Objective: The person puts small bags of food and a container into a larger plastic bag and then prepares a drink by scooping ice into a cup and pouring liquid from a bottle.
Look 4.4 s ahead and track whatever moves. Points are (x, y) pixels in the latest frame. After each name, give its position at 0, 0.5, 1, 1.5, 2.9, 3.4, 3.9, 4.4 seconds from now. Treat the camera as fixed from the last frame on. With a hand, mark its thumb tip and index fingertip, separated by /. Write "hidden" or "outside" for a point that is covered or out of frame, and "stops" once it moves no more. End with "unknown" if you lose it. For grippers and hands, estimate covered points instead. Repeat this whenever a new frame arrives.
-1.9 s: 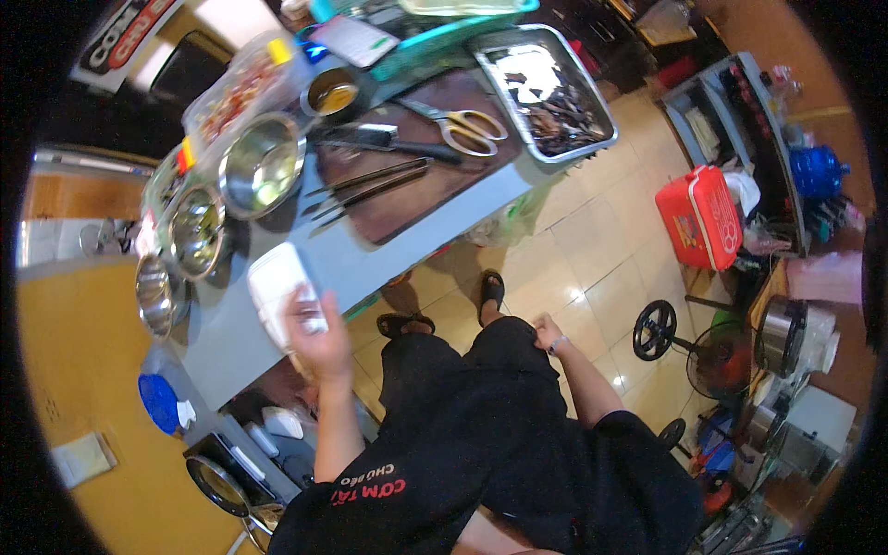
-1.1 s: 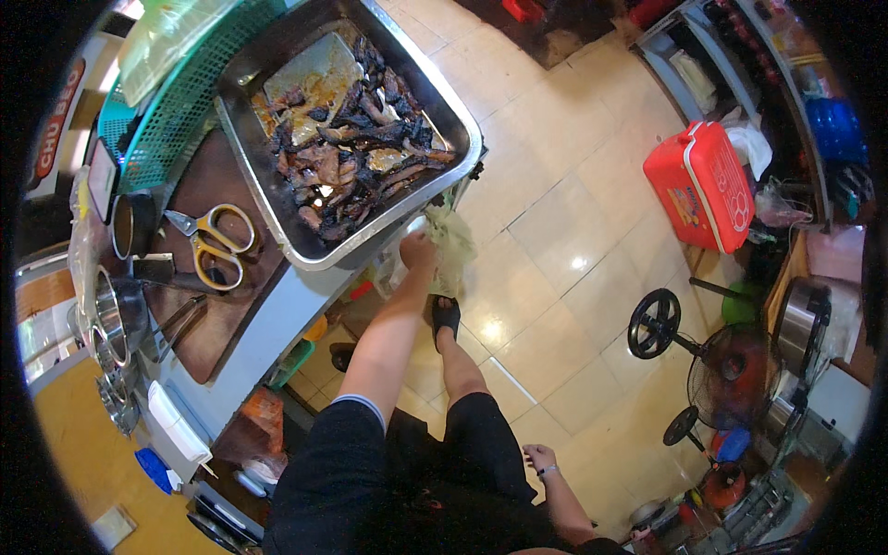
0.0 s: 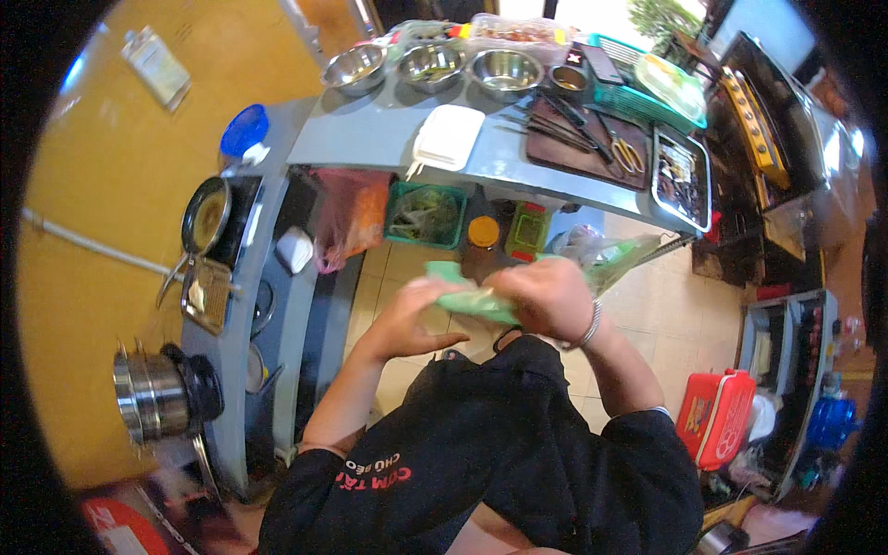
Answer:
white foam takeaway box: (448, 136) (448, 136) (448, 136) (448, 136) (448, 136) (439, 142) (421, 127) (425, 135)
green plastic bag: (469, 296) (464, 281) (458, 301) (462, 308) (429, 256) (399, 250) (383, 240) (361, 233)
left hand: (466, 335)/(463, 292) (427, 303)/(450, 294) (435, 290)/(436, 283) (429, 294)/(432, 274) (403, 339)/(394, 340) (383, 282)/(373, 277) (368, 262)/(359, 263) (338, 257)/(330, 250)
right hand: (512, 297)/(501, 283) (546, 234)/(559, 234) (524, 298)/(536, 308) (503, 256)/(508, 231) (464, 262)/(463, 242) (441, 129)/(461, 114) (434, 149)/(435, 142) (447, 122)/(456, 129)

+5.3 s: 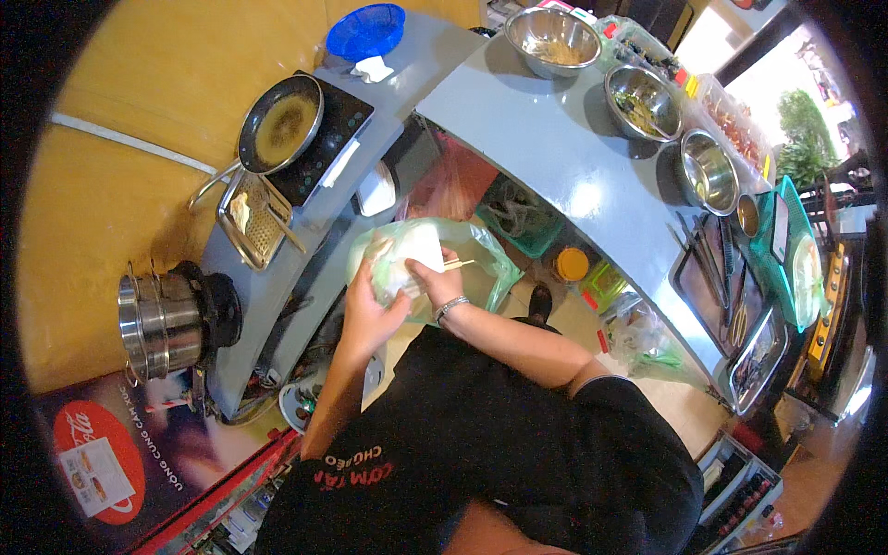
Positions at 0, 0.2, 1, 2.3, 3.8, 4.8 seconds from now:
white foam takeaway box: (411, 257) (427, 257) (646, 214) stops
green plastic bag: (451, 266) (431, 270) (495, 265) (590, 392) hidden hidden
left hand: (397, 291)/(382, 244) (388, 288)/(371, 252) (474, 272)/(461, 246) (640, 359)/(642, 351) (636, 327)/(628, 317) (626, 345)/(628, 337)
right hand: (407, 260)/(433, 249) (438, 252)/(460, 245) (614, 265)/(632, 277) (589, 402)/(592, 395) (653, 342)/(652, 345) (647, 416)/(646, 416)

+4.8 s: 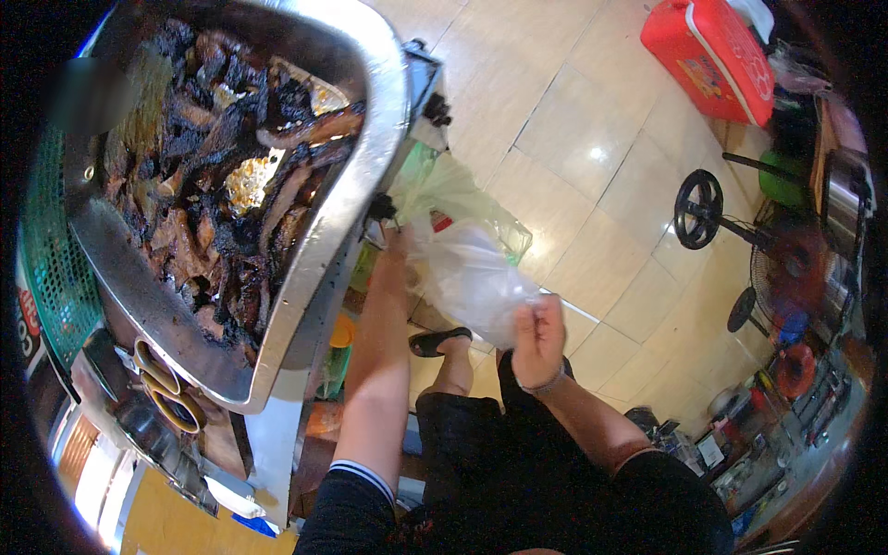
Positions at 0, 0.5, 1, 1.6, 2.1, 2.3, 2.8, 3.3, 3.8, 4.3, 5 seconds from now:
large clear plastic bag: (469, 280) (491, 386) outside (781, 414) (774, 55) hidden hidden hidden hidden (79, 129) (101, 174)
left hand: (422, 218)/(413, 206) (450, 408)/(451, 402) outside (793, 455)/(762, 363) (801, 79)/(770, 60) outside unknown
right hand: (521, 307)/(522, 307) (528, 380)/(538, 377) outside (829, 383)/(822, 376) (835, 134)/(830, 162) unknown

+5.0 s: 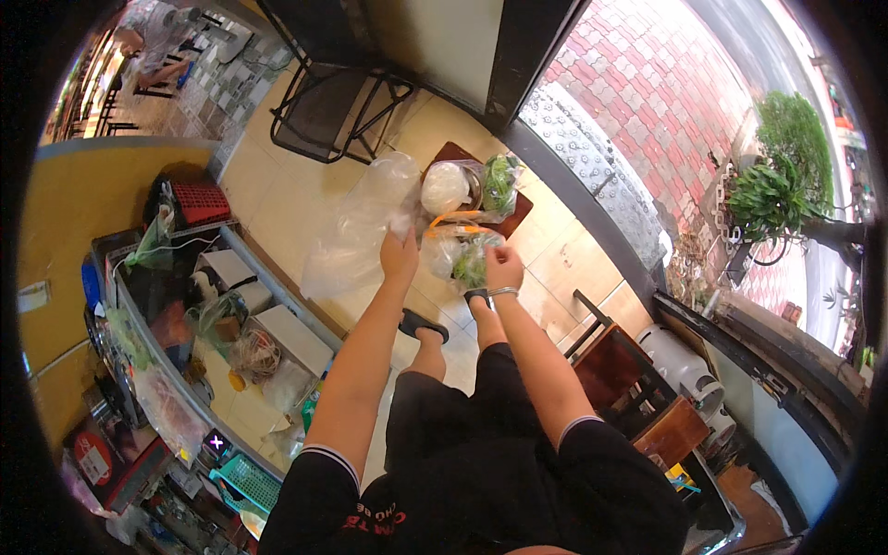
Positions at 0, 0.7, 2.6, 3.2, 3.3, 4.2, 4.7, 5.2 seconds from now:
large clear plastic bag: (361, 229) (378, 151) (385, 471) (447, 550) (442, 554) outside (218, 518) (130, 446)
small bag of noodles and greens: (461, 255) (461, 255) (419, 335) (386, 549) outside (270, 540) (212, 502) (157, 461)
small bag of noodles and greens: (469, 190) (479, 187) (407, 483) (423, 543) (414, 547) (285, 549) (209, 499) (134, 435)
left hand: (412, 230)/(404, 226) (461, 186)/(450, 191) (413, 487)/(416, 487) (422, 545)/(424, 542) (415, 550)/(417, 546) (289, 552)/(289, 548) (210, 502)/(207, 500) (131, 436)/(129, 431)
right hand: (487, 246)/(493, 252) (513, 190)/(516, 192) (415, 353)/(423, 353) (386, 545)/(389, 540) outside/(383, 553) (274, 541)/(275, 538) (216, 504)/(215, 499) (161, 463)/(163, 461)

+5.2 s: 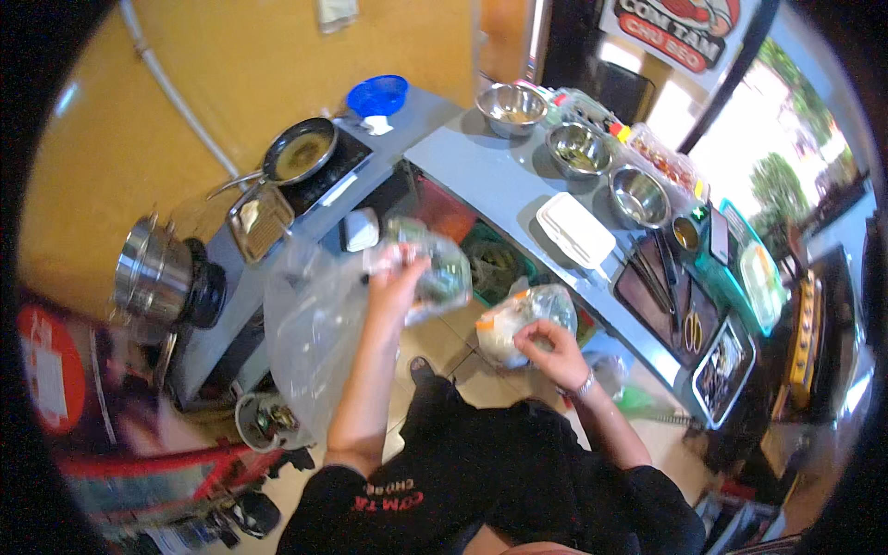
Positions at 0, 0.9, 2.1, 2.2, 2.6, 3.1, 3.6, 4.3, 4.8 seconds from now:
large clear plastic bag: (311, 333) (364, 149) (414, 174) (418, 180) (422, 170) (430, 168) (423, 183) (413, 183) (393, 251)
small bag of noodles and greens: (524, 323) (505, 164) (508, 167) (510, 165) (506, 163) (516, 166) (517, 178) (503, 170) (502, 176)
small bag of noodles and greens: (423, 271) (471, 129) stops
left hand: (426, 261)/(418, 250) (408, 110)/(414, 115) (492, 176)/(485, 175) (483, 183)/(475, 184) (500, 166)/(496, 162) (510, 176)/(509, 158) (509, 184)/(510, 164) (464, 194)/(462, 180) (387, 286)/(380, 302)
right hand: (517, 344)/(518, 341) (498, 168)/(496, 163) (556, 166)/(551, 153) (553, 170)/(548, 155) (528, 162)/(523, 152) (540, 174)/(539, 159) (531, 184)/(526, 174) (512, 172)/(521, 172) (518, 177)/(523, 163)

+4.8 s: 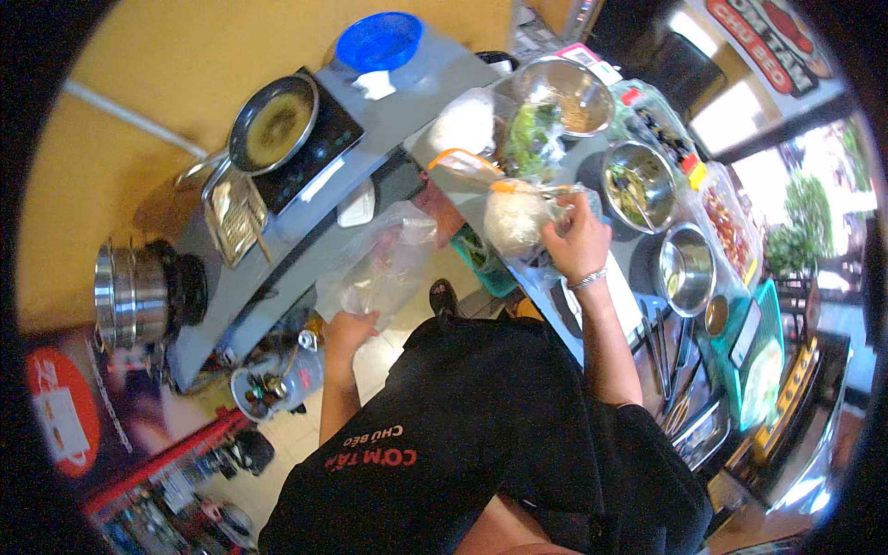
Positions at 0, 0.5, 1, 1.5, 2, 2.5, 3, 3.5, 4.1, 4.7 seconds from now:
large clear plastic bag: (382, 264) (359, 274) (351, 360) (374, 356) (382, 306) (481, 270) (500, 225) (551, 234) (508, 252) (513, 253)
small bag of noodles and greens: (530, 218) (531, 225) (365, 294) (398, 325) (425, 308) (585, 272) (554, 226) (558, 241) (540, 236) (540, 236)
left hand: (374, 312)/(366, 324) (321, 319)/(307, 301) (320, 341)/(310, 302) (318, 305)/(293, 250) (342, 395)/(326, 332) (420, 348)/(399, 242) (455, 240)/(448, 159) (478, 273)/(491, 228) (429, 268)/(452, 230) (496, 135)/(478, 138)
right hand: (550, 225)/(563, 204) (555, 216)/(560, 215) (412, 281)/(413, 274) (408, 373)/(407, 375) (446, 300)/(435, 306) (612, 248)/(596, 246) (567, 221)/(543, 206) (571, 251)/(552, 219) (546, 154)/(557, 149) (542, 161)/(555, 158)

